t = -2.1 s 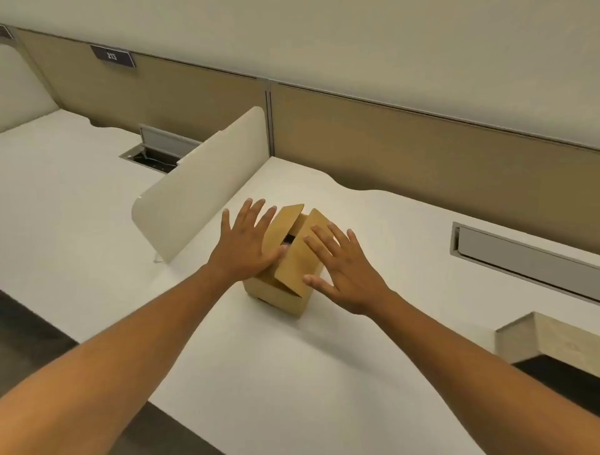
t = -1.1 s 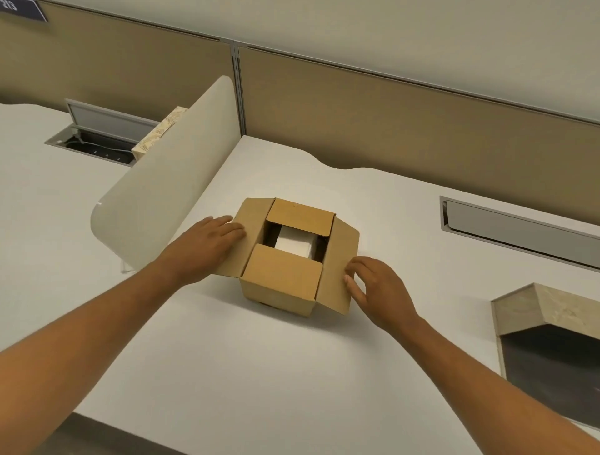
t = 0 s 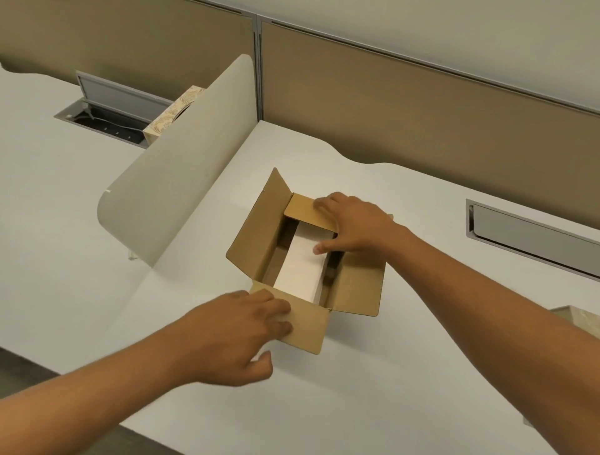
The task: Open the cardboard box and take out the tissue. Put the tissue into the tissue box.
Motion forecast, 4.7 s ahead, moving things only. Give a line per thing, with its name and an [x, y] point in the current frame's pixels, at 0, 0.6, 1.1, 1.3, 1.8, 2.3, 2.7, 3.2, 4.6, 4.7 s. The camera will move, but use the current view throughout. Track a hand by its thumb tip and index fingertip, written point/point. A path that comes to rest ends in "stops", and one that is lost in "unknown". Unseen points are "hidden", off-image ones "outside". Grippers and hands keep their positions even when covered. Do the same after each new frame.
brown cardboard box: [306, 263] [308, 263] [309, 253] [309, 256] [310, 255] [310, 257] [309, 259] [303, 243] stops
stack of white tissues: [304, 264] [304, 264] [304, 264] [307, 254] [305, 254] [303, 248] [350, 218] outside outside outside
left hand: [273, 351]/[288, 329] [290, 375]/[289, 321] [315, 332]/[305, 290] [295, 363]/[306, 307] [256, 343]/[301, 315] [282, 343]/[307, 316] [306, 176]/[299, 179] [432, 183]/[451, 230] outside outside
right hand: [313, 247]/[317, 203] [349, 198]/[337, 197] [306, 233]/[340, 219] [293, 238]/[315, 244] [299, 248]/[315, 251] [296, 233]/[317, 234] [348, 194]/[353, 199] [564, 203]/[559, 214] outside outside

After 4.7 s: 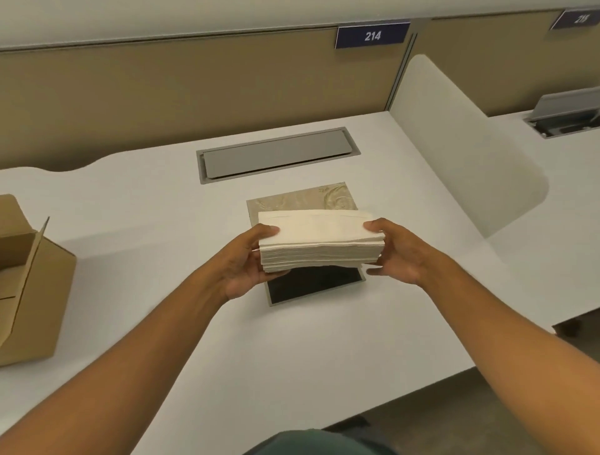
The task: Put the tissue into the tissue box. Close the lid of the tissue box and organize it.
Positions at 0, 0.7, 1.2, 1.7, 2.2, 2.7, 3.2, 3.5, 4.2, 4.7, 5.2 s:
stack of white tissues: [321, 239] [340, 240] [336, 253] [336, 255] [337, 255] [342, 253] [344, 254] [348, 259] [371, 257] stops
beige patterned tissue box: [305, 239] [305, 239] [305, 239] [305, 239] [305, 239] [305, 239] [305, 239] [305, 239] [308, 245] [308, 250] [308, 254]
left hand: [279, 232]/[278, 232] [281, 246]/[273, 245] [280, 259]/[268, 265] [273, 263]/[268, 270] [276, 264]/[267, 270] [315, 290]/[310, 261] [316, 299]/[310, 268] [310, 299]/[309, 267] [305, 294]/[302, 267] [293, 281]/[289, 235] [285, 285]/[294, 261]
right hand: [364, 228]/[355, 231] [357, 234]/[348, 238] [350, 244]/[353, 248] [348, 242]/[347, 243] [348, 249]/[348, 243] [339, 278]/[330, 255] [338, 283]/[329, 258] [313, 231]/[303, 183] [332, 256]/[321, 221] [344, 272]/[332, 231] [351, 274]/[336, 252]

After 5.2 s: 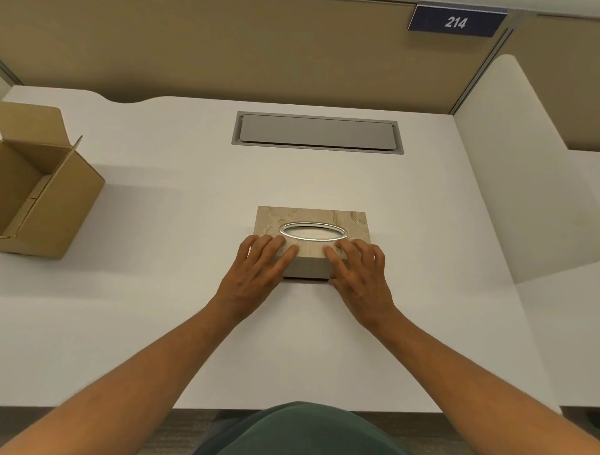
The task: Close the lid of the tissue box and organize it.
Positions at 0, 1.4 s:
beige patterned tissue box: [311, 241] [316, 198]
left hand: [273, 262]/[287, 242] [312, 232]/[299, 201]
right hand: [345, 273]/[333, 246] [332, 240]/[333, 200]

